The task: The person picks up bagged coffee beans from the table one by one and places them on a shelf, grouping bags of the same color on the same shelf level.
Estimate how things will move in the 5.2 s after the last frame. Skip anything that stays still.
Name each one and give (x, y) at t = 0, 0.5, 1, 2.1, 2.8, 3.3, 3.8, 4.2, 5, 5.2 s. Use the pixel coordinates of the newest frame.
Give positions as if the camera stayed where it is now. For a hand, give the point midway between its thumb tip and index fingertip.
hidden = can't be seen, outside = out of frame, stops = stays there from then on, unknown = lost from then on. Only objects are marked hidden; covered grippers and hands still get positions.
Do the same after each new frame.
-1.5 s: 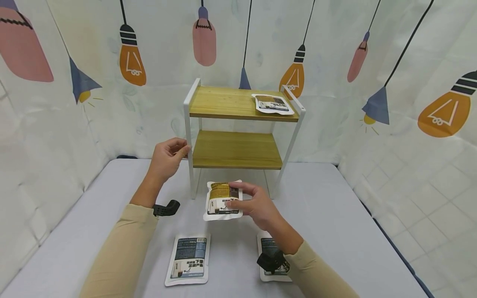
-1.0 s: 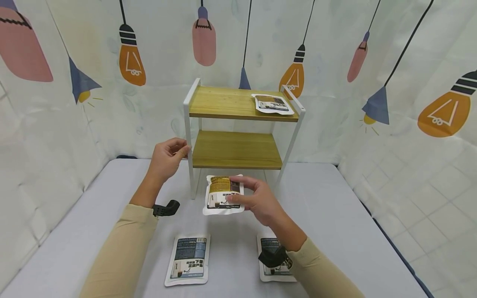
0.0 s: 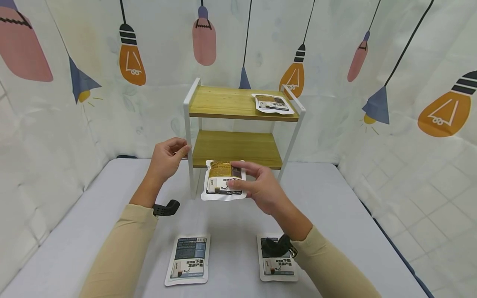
yellow and white coffee bag: (224, 180) (223, 173) (221, 163) (215, 142) (215, 129) (216, 120) (215, 116) stops
right hand: (222, 175) (220, 168) (220, 158) (214, 134) (214, 120) (215, 113) (213, 110) (210, 111) (207, 117) (207, 116)

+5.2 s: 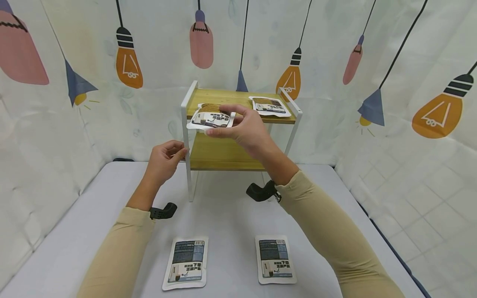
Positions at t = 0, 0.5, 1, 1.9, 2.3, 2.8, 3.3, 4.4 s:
yellow and white coffee bag: (212, 117) (212, 114) (212, 111) (213, 106) (214, 105) stops
right hand: (205, 119) (205, 114) (206, 111) (206, 112) (206, 111) (206, 109) (207, 109) (212, 123)

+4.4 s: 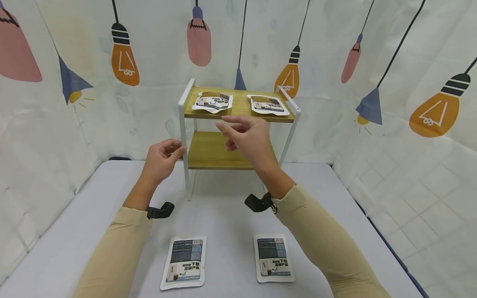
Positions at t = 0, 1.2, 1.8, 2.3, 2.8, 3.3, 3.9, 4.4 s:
right hand: (210, 122) (237, 174) (254, 199) (263, 222) (265, 239) (267, 248) (266, 250) (266, 252)

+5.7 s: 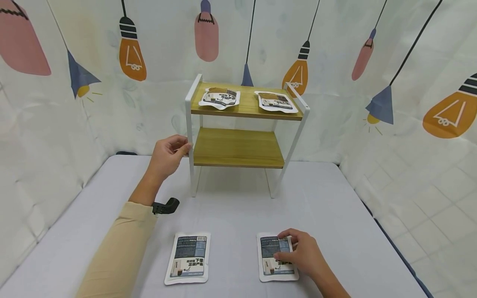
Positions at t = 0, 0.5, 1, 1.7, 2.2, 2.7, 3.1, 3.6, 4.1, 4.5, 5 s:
blue and white coffee bag: (277, 256) (276, 255) (272, 252) (266, 242) (264, 231) (263, 219) (262, 210) (263, 201) (263, 191) (264, 184) (264, 179)
right hand: (270, 250) (269, 251) (265, 247) (260, 236) (258, 225) (259, 213) (258, 205) (259, 194) (260, 184) (261, 178) (262, 173)

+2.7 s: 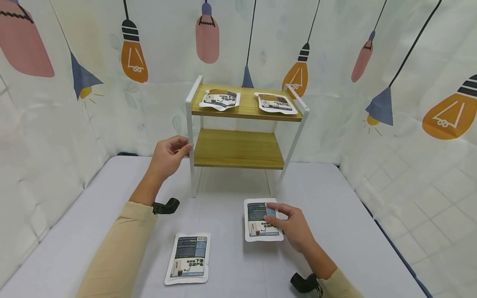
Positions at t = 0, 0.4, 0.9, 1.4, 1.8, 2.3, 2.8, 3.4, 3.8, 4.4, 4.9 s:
blue and white coffee bag: (263, 219) (262, 211) (263, 201) (263, 191) (263, 184) (264, 179) (264, 176) (264, 175) (265, 173) (265, 169) (265, 166)
right hand: (259, 213) (258, 205) (259, 195) (260, 185) (261, 178) (262, 174) (260, 174) (261, 179) (261, 179) (261, 175) (261, 174)

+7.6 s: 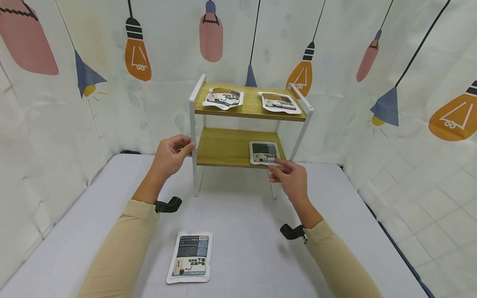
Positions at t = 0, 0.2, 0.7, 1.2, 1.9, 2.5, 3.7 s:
right hand: (264, 164) (264, 163) (264, 163) (263, 163) (257, 175) (247, 191) (219, 229)

